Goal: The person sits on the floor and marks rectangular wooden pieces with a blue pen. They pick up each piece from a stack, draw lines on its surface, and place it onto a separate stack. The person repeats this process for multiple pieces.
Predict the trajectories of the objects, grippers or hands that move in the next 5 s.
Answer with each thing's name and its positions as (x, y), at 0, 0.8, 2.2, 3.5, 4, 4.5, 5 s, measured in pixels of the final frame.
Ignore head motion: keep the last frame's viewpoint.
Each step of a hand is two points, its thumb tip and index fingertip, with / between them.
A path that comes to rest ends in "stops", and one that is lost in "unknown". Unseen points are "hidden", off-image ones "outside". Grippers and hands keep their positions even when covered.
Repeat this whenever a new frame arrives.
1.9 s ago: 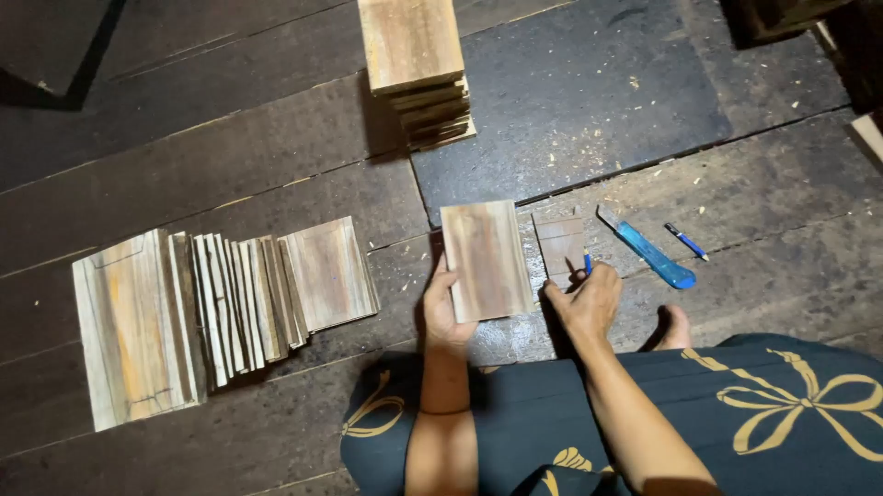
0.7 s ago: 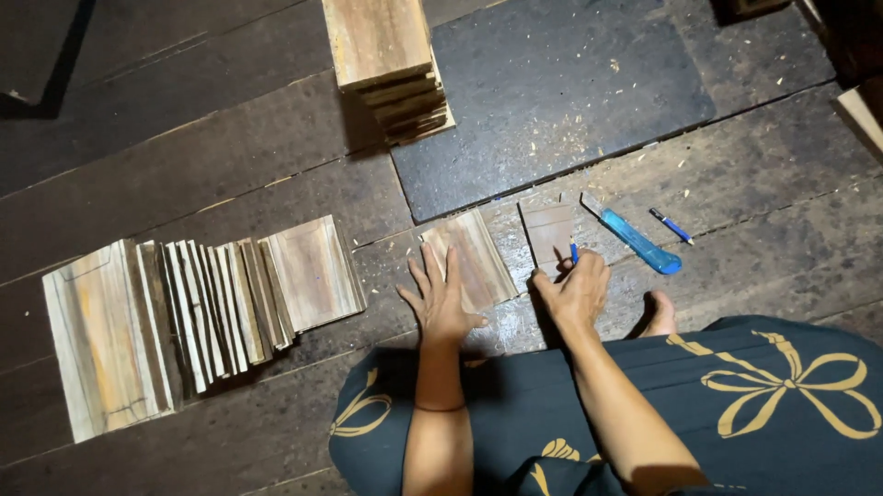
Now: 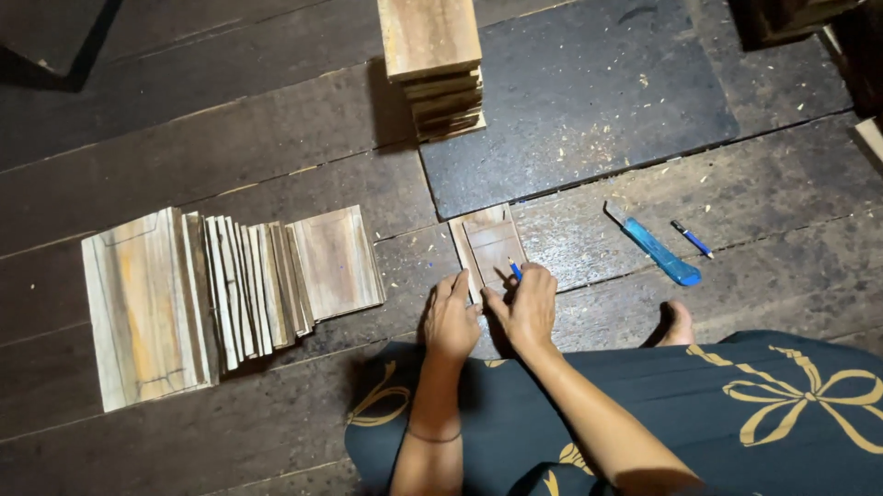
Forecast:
blue pen: (516, 271) (525, 278) (515, 226) hidden (513, 209) (520, 248) (529, 288)
left hand: (478, 308)/(467, 270) (485, 313)/(467, 246) (505, 296)/(485, 249) stops
right hand: (490, 292)/(518, 276) (509, 294)/(524, 290) (521, 233)/(520, 225) (526, 256)/(530, 258) (514, 212)/(517, 216) (515, 213)/(523, 221) (532, 294)/(539, 299)

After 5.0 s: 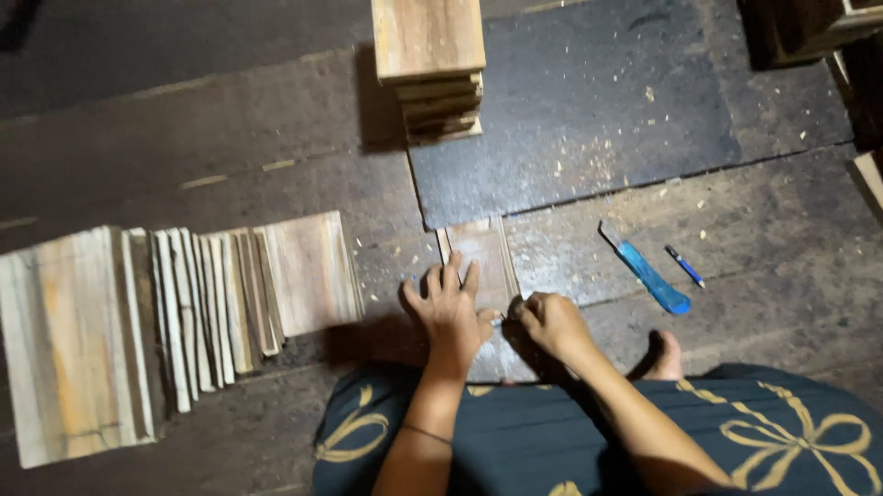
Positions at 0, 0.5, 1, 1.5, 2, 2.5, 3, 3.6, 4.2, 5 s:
blue pen: (517, 306) (507, 223) (519, 339) hidden hidden hidden hidden (495, 335) (464, 232) hidden
left hand: (492, 318)/(474, 269) (491, 315)/(476, 268) (466, 291)/(471, 279) (468, 258)/(460, 153) (467, 255)/(458, 145) (470, 258)/(458, 146) (468, 254)/(459, 142) (458, 242)/(468, 180) (484, 300)/(472, 256) (485, 302)/(471, 256)
right hand: (521, 314)/(528, 318) (508, 223)/(510, 233) (528, 353)/(519, 341) (459, 292)/(455, 268) (453, 300)/(456, 295) (465, 324)/(465, 307) (476, 338)/(469, 309) (516, 372)/(513, 347) (475, 238)/(471, 234) (495, 228)/(493, 219)

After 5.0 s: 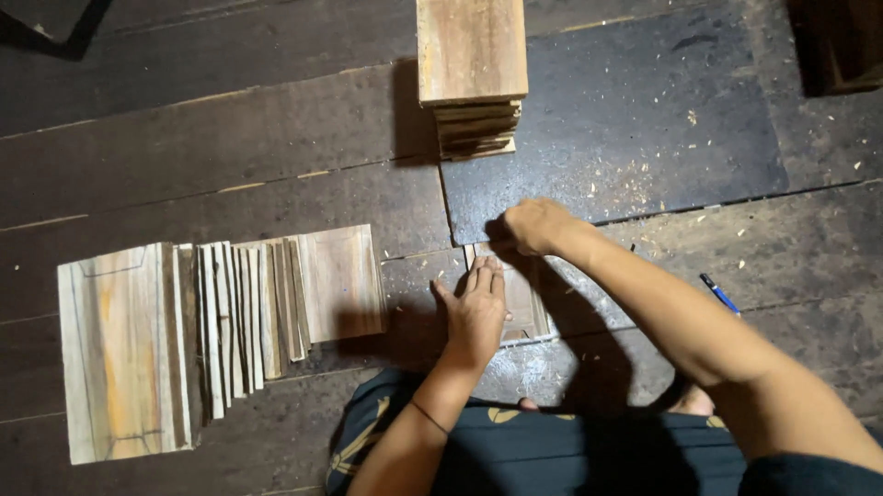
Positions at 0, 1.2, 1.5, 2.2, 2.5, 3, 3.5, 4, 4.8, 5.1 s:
thin brown tracing template: (508, 295) (510, 294) (511, 292) (504, 290) (507, 288) (512, 291) (517, 282) (515, 291) (602, 285) (604, 294)
blue pen: hidden hidden hidden hidden (532, 237) hidden hidden hidden (603, 284) (563, 289)
left hand: (511, 321)/(500, 274) (511, 317)/(504, 270) (509, 312)/(501, 269) (500, 306)/(496, 267) (505, 309)/(500, 268) (480, 286)/(496, 272) (497, 263)/(503, 217) (500, 263)/(512, 216) (490, 336)/(470, 311) (487, 327)/(474, 299)
right hand: (525, 246)/(523, 237) (515, 369)/(517, 370) (520, 357)/(520, 353) (552, 287)/(556, 289) (531, 245)/(531, 245) (536, 384)/(541, 386) (475, 297)/(476, 287) (486, 360)/(492, 364) (561, 312)/(588, 287) (534, 315)/(545, 289)

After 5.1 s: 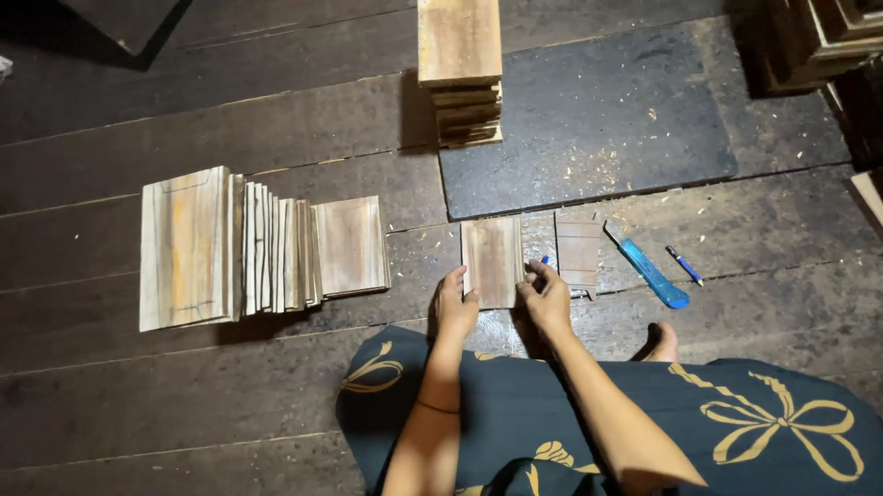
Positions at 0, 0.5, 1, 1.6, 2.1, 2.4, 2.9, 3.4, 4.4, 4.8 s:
rectangular wooden piece: (491, 263) (507, 250) (389, 229) (345, 246) stops
blue pen: (544, 262) (503, 242) (450, 216) (401, 242) (420, 180) (491, 25) (548, 43) hidden hidden hidden
rectangular wooden piece: (459, 37) (459, 37) (459, 37) (459, 37) (459, 37) (453, 25) (478, 16) (563, 151) (504, 246) (501, 270)
left hand: (475, 292)/(465, 269) (453, 274)/(450, 263) (457, 264)/(455, 260) (469, 262)/(464, 258) (480, 266)/(473, 260) (474, 266)/(467, 255) (470, 260)/(464, 254) (466, 259)/(458, 250) (502, 268)/(498, 254) (464, 274)/(452, 243)
right hand: (518, 284)/(528, 263) (540, 272)/(551, 251) (426, 247)/(442, 221) (377, 275)/(387, 244) (388, 234)/(400, 186) (407, 82)/(479, 18) (490, 49)/(532, 34) (618, 162)/(569, 158) (570, 228)/(565, 233) (529, 288)/(549, 257)

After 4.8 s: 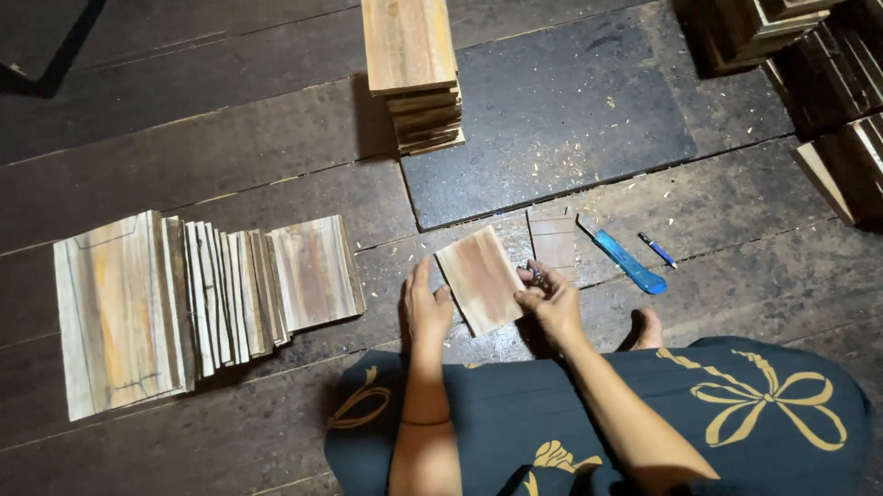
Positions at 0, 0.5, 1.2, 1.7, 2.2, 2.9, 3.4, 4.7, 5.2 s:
thin brown tracing template: (553, 244) (553, 244) (566, 252) (579, 243) (586, 240) (489, 268) stops
blue pen: hidden (593, 254) (589, 269) (605, 263) (614, 262) (529, 273) (524, 272) (558, 268) (523, 251)
rectangular wooden piece: (483, 281) (483, 285) (477, 266) stops
left hand: (446, 290)/(429, 260) (490, 353)/(464, 271) (526, 286)/(485, 236) (533, 297)/(526, 237) (567, 342)/(557, 319) (483, 327)/(460, 276) (491, 321)/(468, 267) (500, 311)/(479, 265) (500, 305)/(482, 264)
right hand: (515, 297)/(531, 262) (547, 287)/(581, 254) (547, 284)/(599, 253) (561, 275)/(616, 250) (568, 273)/(623, 249) (495, 312)/(520, 273) (504, 305)/(513, 275) (560, 280)/(561, 262) (527, 261)/(525, 249)

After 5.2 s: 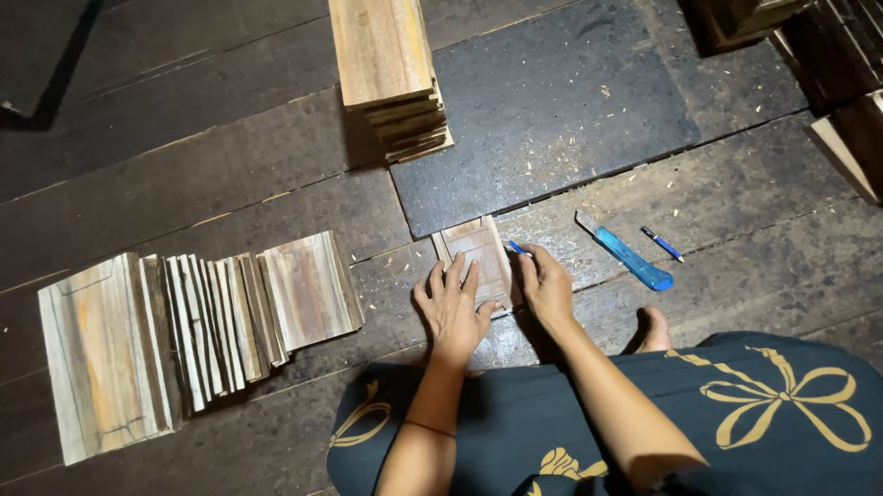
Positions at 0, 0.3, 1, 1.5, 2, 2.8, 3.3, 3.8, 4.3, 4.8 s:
blue pen: (517, 249) (494, 223) hidden hidden hidden (519, 324) hidden hidden hidden hidden
left hand: (496, 306)/(476, 266) (493, 305)/(476, 266) (494, 302)/(475, 267) (490, 299)/(475, 265) (489, 298)/(474, 264) (476, 282)/(472, 268) (468, 256)/(465, 190) (464, 250)/(460, 170) stops
right hand: (523, 259)/(519, 247) (498, 233)/(495, 226) (508, 261)/(508, 261) (527, 313)/(526, 317) (521, 300)/(520, 305) (525, 333)/(518, 323) (463, 294)/(455, 277) (452, 286)/(453, 275) (448, 281)/(444, 263) (446, 282)/(443, 273)

